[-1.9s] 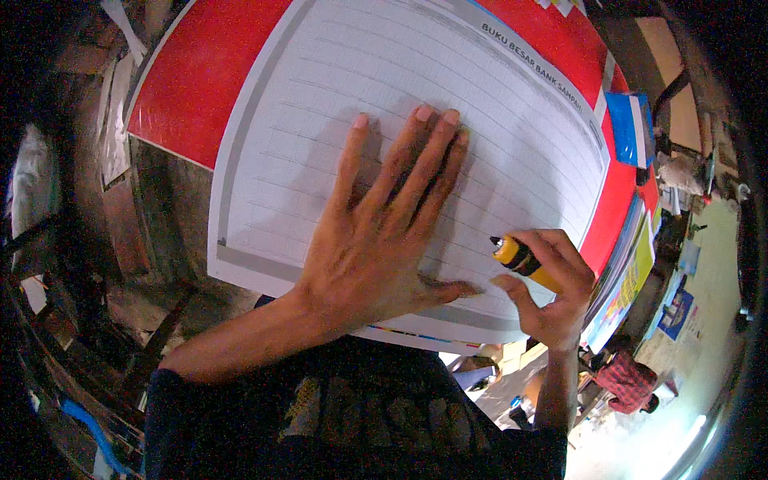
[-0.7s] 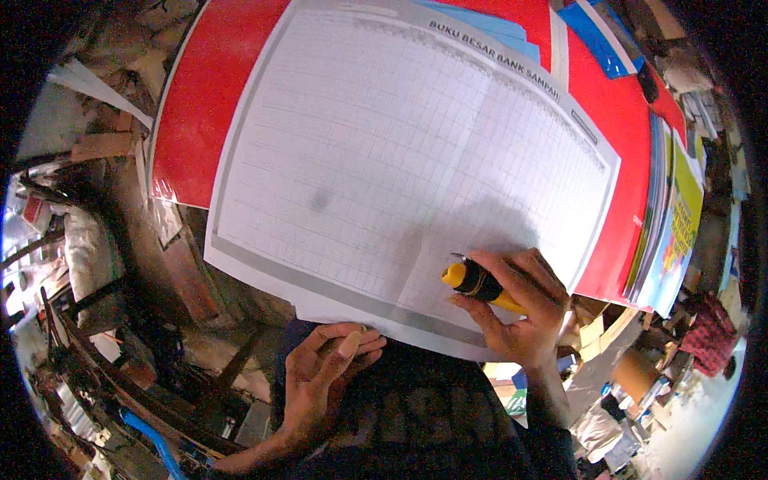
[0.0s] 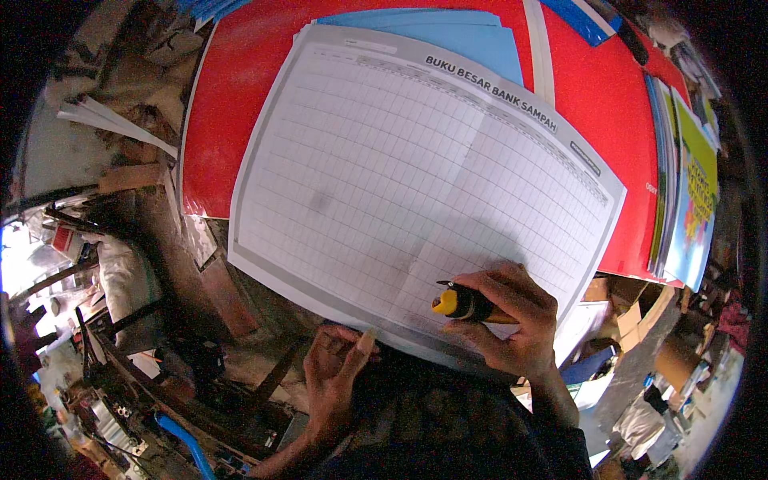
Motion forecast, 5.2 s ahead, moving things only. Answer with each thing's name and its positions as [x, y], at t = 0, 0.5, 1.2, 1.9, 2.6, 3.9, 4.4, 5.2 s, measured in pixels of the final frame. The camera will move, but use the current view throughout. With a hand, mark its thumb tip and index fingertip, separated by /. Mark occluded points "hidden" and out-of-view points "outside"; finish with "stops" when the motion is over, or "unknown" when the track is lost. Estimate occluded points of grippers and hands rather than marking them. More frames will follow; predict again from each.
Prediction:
yellow and black utility knife: [468, 305] [458, 327] [470, 354] [460, 362] [462, 362] [519, 239] [465, 252] [483, 241]
ledger booklet with green and blue cover: [426, 204] [424, 211] [413, 216] [409, 223] [400, 226] [403, 188] [388, 184] [375, 194]
left hand: [376, 353]/[370, 334] [366, 349]/[362, 329] [352, 370]/[344, 355] [348, 385]/[340, 365] [343, 390]/[332, 362] [419, 350]/[460, 358] [424, 270]/[333, 171] unknown
right hand: [442, 331]/[458, 278] [435, 350]/[449, 295] [444, 382]/[467, 319] [428, 391]/[461, 328] [445, 390]/[456, 334] [507, 266]/[517, 215] [483, 266]/[451, 225] [502, 253]/[458, 217]

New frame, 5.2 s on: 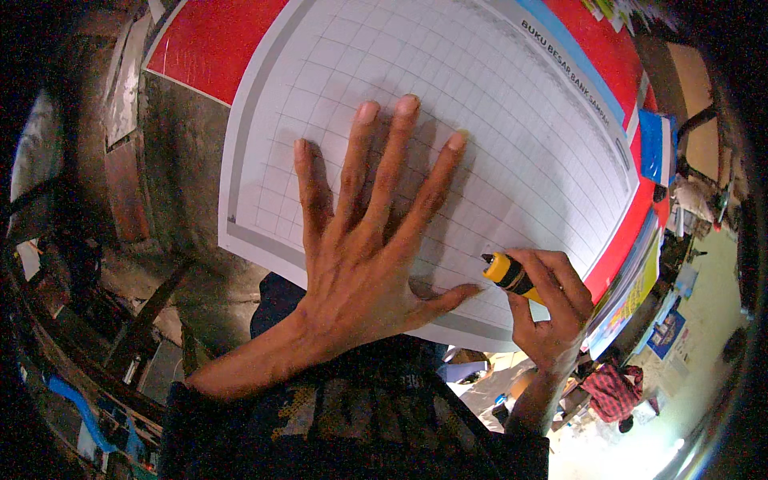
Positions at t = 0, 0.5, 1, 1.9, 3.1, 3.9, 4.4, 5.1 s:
right hand: [516, 291]/[511, 250] [525, 287]/[506, 255] [516, 286]/[507, 248] [499, 288]/[508, 247] [501, 308]/[504, 260] [492, 297]/[499, 249] [494, 293]/[506, 247] [490, 291]/[503, 249]

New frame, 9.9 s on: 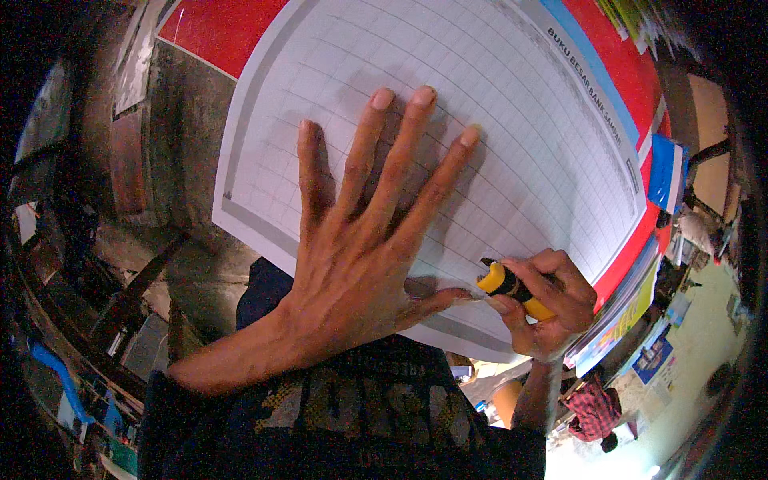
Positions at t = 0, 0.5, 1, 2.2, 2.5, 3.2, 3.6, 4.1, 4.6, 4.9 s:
yellow and black utility knife: [511, 286] [512, 284] [508, 289] [496, 299] [619, 285] [610, 272] [612, 275] [607, 275] [609, 272] [611, 270]
ledger booklet with green and blue cover: [442, 180] [442, 180] [442, 180] [442, 180] [460, 166] [493, 190] [504, 192] [486, 170] [528, 193] [498, 165]
left hand: [435, 293]/[467, 139] [442, 239]/[472, 152] unknown
right hand: [486, 297]/[508, 256] [488, 295]/[505, 254] [477, 300]/[504, 259] [486, 302]/[520, 286] [621, 279]/[623, 270] [620, 273]/[613, 258] [622, 276]/[615, 259] [620, 277]/[616, 262] [619, 273]/[614, 258] [620, 270]/[615, 254]

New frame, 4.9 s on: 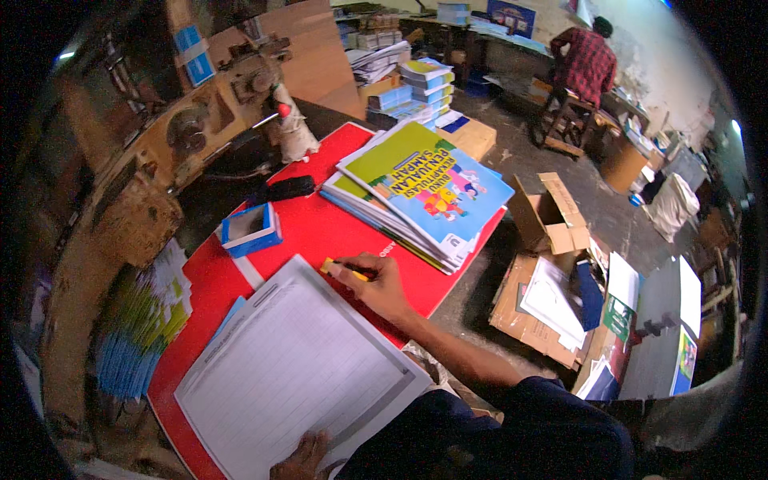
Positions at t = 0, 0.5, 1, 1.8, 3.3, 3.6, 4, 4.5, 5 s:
yellow and black utility knife: [344, 270] [350, 273] [348, 279] [344, 290] [296, 374] [314, 304] [304, 320] stops
ledger booklet with green and blue cover: [300, 378] [256, 371] [236, 340] [306, 407] [300, 405] [300, 405] [300, 405] [300, 405] [315, 400]
left hand: [324, 465]/[323, 433] [163, 424]/[152, 404] [147, 322]/[150, 314] [302, 407]/[253, 367] [305, 400]/[253, 365] [306, 402]/[251, 363] [305, 403]/[256, 367] [306, 403]/[253, 366] [372, 458]/[326, 414]
right hand: [334, 270]/[334, 265] [344, 266]/[343, 265] [362, 240]/[357, 244] [335, 303]/[325, 279] [302, 365]/[284, 369] [315, 314]/[298, 292] [296, 389]/[250, 372] [247, 263]/[244, 256] [268, 247]/[264, 232]

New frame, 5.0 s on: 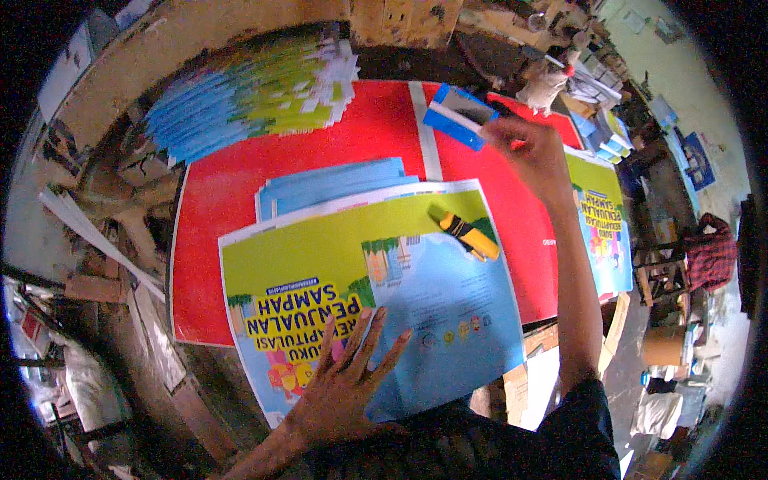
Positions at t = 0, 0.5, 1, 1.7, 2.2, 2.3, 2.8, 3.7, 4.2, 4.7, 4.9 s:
yellow and black utility knife: [468, 236] [452, 280] [426, 325] [429, 326] [487, 253] [509, 233] [529, 235] [529, 235] [529, 235] hidden hidden
ledger booklet with green and blue cover: [374, 302] [371, 280] stops
left hand: [392, 398]/[400, 332] [404, 376]/[381, 273] [408, 346]/[383, 264] stops
right hand: [480, 147]/[482, 131] [453, 293]/[440, 261] [444, 333]/[414, 313] [438, 335]/[411, 326] [476, 263]/[479, 238] [498, 240]/[507, 215] [426, 318]/[396, 320] [424, 194]/[414, 187] [452, 102]/[449, 97] [366, 173]/[365, 167] [360, 171]/[362, 157]

